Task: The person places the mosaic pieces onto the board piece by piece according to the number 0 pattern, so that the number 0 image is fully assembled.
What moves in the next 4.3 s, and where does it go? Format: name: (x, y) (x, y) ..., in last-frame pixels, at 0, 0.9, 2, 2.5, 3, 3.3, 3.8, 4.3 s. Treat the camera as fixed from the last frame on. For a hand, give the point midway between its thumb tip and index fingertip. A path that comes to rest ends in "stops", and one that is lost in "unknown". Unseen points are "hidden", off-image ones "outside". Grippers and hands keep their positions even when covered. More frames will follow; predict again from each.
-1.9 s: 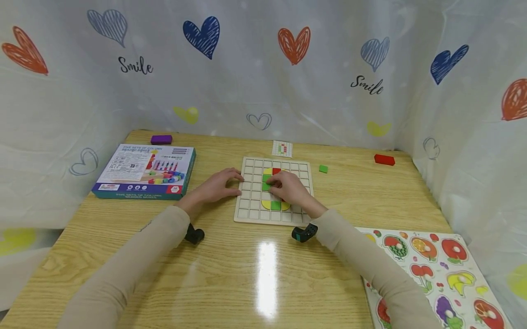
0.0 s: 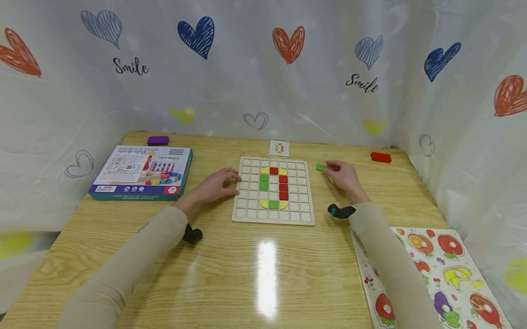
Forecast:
green square mosaic tile: (320, 166) (320, 169) (315, 171) (291, 179) (273, 192) (267, 194) (263, 194) (263, 194)
right hand: (324, 166) (320, 169) (315, 171) (290, 180) (272, 191) (267, 193) (262, 195) (263, 195)

